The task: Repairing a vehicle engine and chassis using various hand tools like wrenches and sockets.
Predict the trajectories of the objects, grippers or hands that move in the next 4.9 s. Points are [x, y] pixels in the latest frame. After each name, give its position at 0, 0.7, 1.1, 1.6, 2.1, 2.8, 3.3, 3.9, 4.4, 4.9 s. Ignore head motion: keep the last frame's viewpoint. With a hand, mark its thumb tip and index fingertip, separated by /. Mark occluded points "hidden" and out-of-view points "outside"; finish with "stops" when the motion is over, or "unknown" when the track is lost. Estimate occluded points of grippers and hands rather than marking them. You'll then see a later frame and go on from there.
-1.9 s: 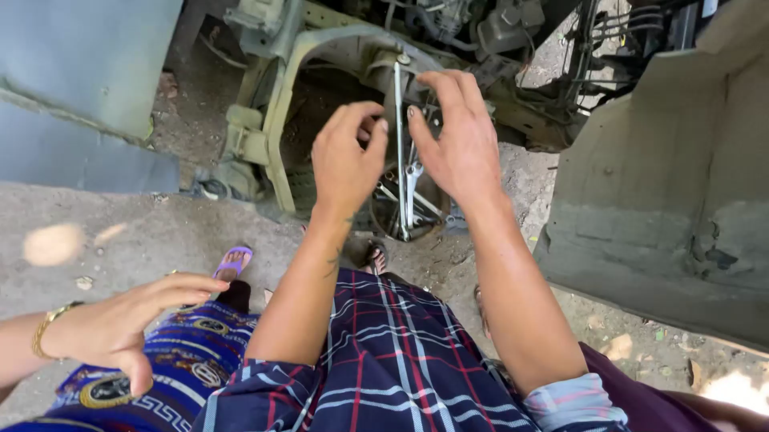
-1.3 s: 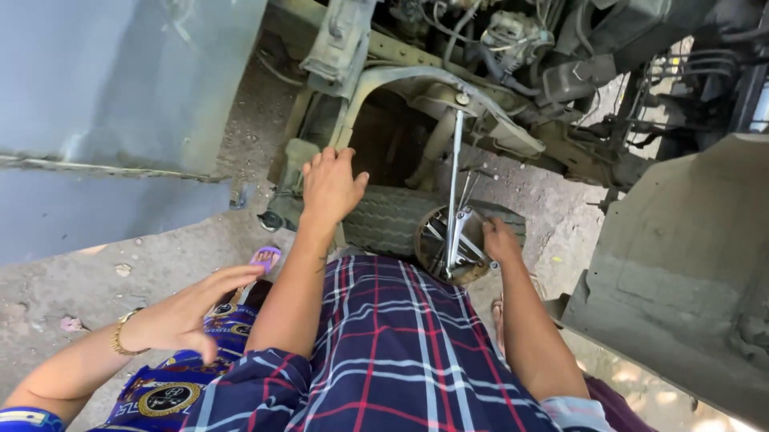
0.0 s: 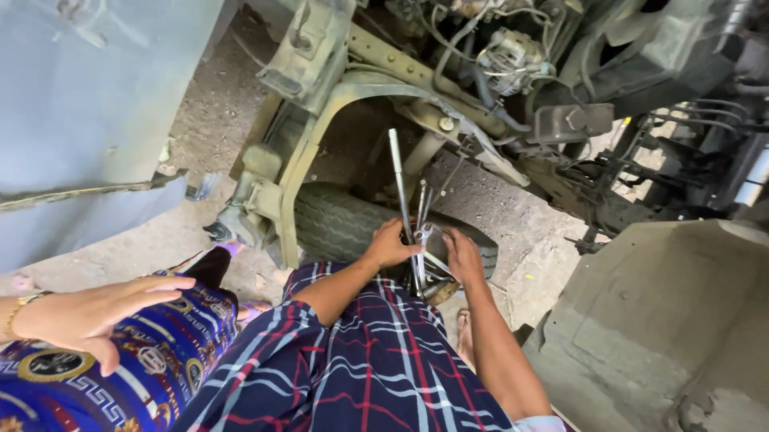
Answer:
round metal pan of wrenches: [427, 264] [387, 212] [314, 186] [375, 237] [398, 255] [400, 251] [404, 247] [406, 247] [404, 247] [399, 240]
long chrome breaker bar: [404, 210] [326, 155] [222, 145] [316, 190] [377, 197] [388, 213] [394, 234] stops
pair of T-handle socket wrenches: [422, 216] [367, 158] [272, 139] [357, 188] [396, 204] [397, 200] [397, 209] [396, 216] [387, 229] [380, 230]
left hand: [424, 250]/[414, 222] [378, 193]/[361, 169] [291, 168]/[270, 148] [364, 217]/[349, 196] [398, 232]/[393, 210] [398, 232]/[401, 209] [401, 235]/[403, 218] [401, 231]/[403, 223] [401, 232]/[404, 226] [400, 223]/[403, 217]
right hand: [443, 235]/[440, 226] [407, 168]/[399, 159] [320, 144]/[313, 134] [390, 199]/[385, 190] [426, 224]/[424, 218] [446, 238]/[437, 223] [443, 255]/[451, 239] [454, 256]/[453, 248] [459, 251]/[459, 255] [471, 264]/[471, 256]

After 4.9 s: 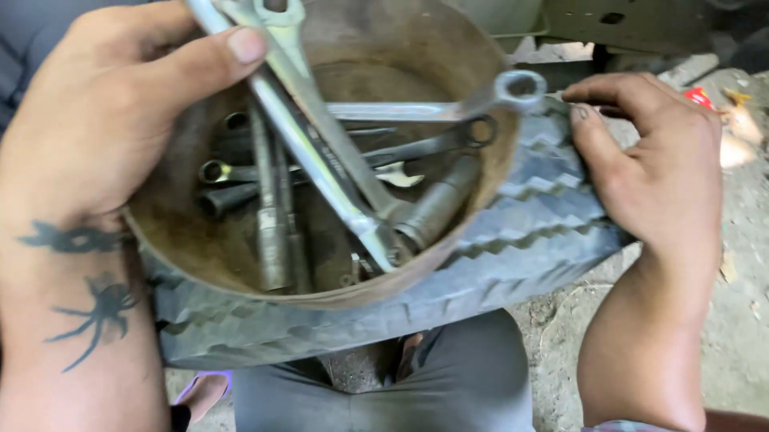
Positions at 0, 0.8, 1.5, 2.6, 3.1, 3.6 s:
round metal pan of wrenches: [324, 150] [278, 156] [301, 156] [310, 122] [318, 124] [331, 125]
long chrome breaker bar: [288, 120] [267, 122] [297, 127] outside outside [270, 56]
pair of T-handle socket wrenches: [272, 168] [241, 157] [266, 168] outside outside [266, 73]
left hand: [261, 43]/[275, 45] [228, 37]/[224, 36] [259, 44]/[253, 29] [258, 58]/[246, 16] [272, 68]/[251, 9] [258, 117]/[254, 67]
right hand: [583, 119]/[565, 99] [571, 104]/[561, 103] [541, 90]/[519, 73] [529, 96]/[507, 93] [541, 103]/[508, 89] [537, 85]/[511, 76]

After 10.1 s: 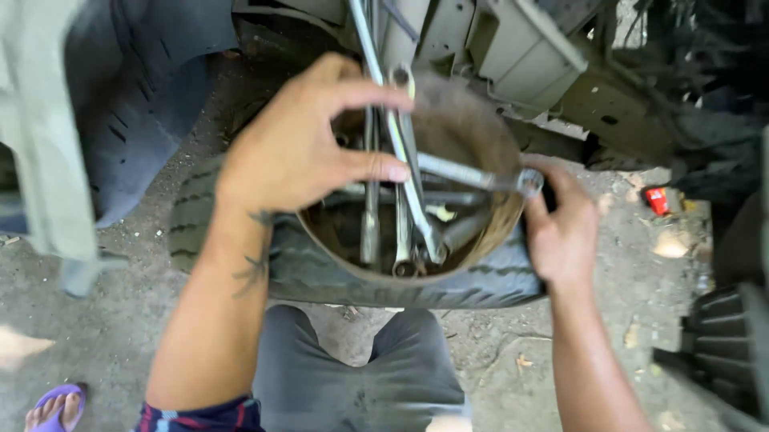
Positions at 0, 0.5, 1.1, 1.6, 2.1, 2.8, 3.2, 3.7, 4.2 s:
round metal pan of wrenches: [408, 178] [415, 174] [401, 199] [423, 187] [413, 137] outside outside outside outside
long chrome breaker bar: [390, 120] [372, 54] [378, 82] [392, 20] outside outside outside outside outside
pair of T-handle socket wrenches: [373, 132] [374, 82] [384, 146] [383, 46] [442, 12] outside outside outside outside
left hand: [403, 179]/[412, 106] [412, 144]/[405, 109] [403, 140]/[388, 86] [328, 217]/[302, 229] [263, 46]/[274, 81] outside outside outside outside
right hand: [526, 189]/[520, 163] [534, 185]/[524, 170] [338, 62]/[377, 90] [356, 34]/[371, 35] [402, 3]/outside outside outside outside outside

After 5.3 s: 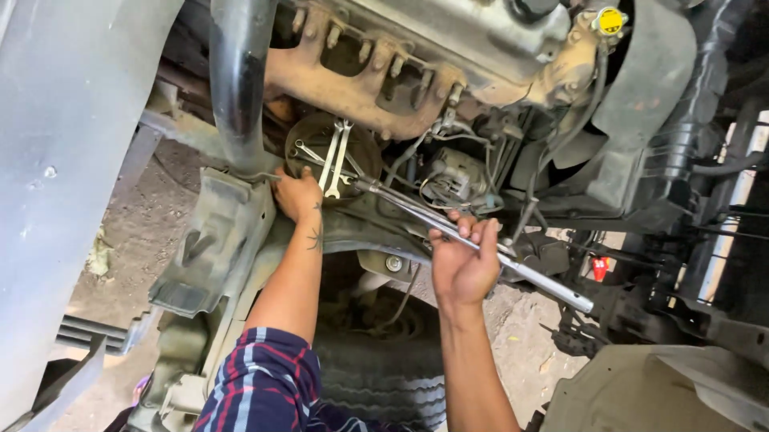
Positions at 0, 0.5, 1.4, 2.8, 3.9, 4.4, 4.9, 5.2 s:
long chrome breaker bar: [487, 250] [502, 254] [365, 333] [223, 154] [222, 166] [179, 178] [206, 175] [176, 184]
pair of T-handle socket wrenches: [445, 221] [447, 217] [332, 344] [174, 191] [185, 182] [148, 193] [181, 179] [163, 181]
left hand: [304, 170]/[284, 169] [310, 177]/[288, 183] [348, 405]/[333, 404] [161, 235]/[154, 241] [167, 228]/[156, 244] [147, 283]/[147, 293] [163, 257]/[156, 238] [157, 227]/[141, 226]
right hand: [500, 221]/[478, 241] [506, 220]/[485, 244] [371, 399]/[366, 371] outside [678, 271]/[676, 261] [676, 110]/[718, 89] [678, 118]/[708, 98] [683, 119]/[710, 100]

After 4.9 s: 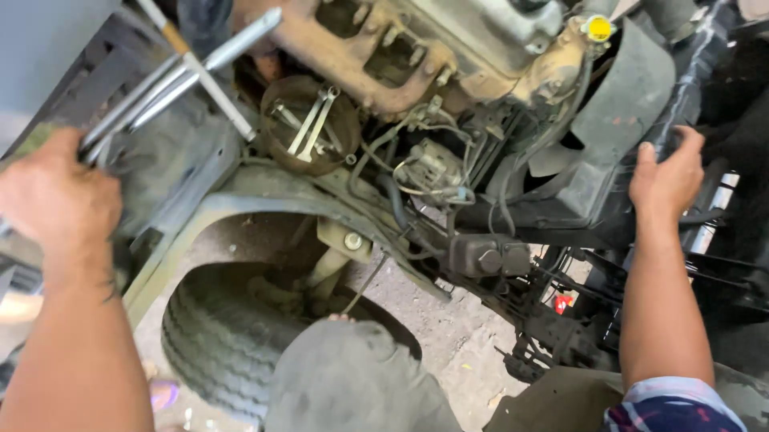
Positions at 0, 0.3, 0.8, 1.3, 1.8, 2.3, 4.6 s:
long chrome breaker bar: [162, 102] [123, 98] [255, 7] [491, 272] [444, 222] [484, 311] [565, 293]
pair of T-handle socket wrenches: [132, 98] [108, 90] [315, 6] [487, 257] [458, 215] [477, 312] [281, 116]
left hand: [90, 176]/[87, 153] [90, 140]/[70, 132] [275, 25]/[258, 30] [438, 222]/[437, 231] [405, 169]/[407, 196] [432, 311]/[427, 272] [310, 135]/[307, 125]
right hand: [646, 146]/[675, 130] [650, 148]/[677, 133] [658, 152]/[673, 139] [609, 183]/[633, 159] [563, 264]/[612, 244] [528, 364]/[533, 279] [628, 388]/[647, 391]

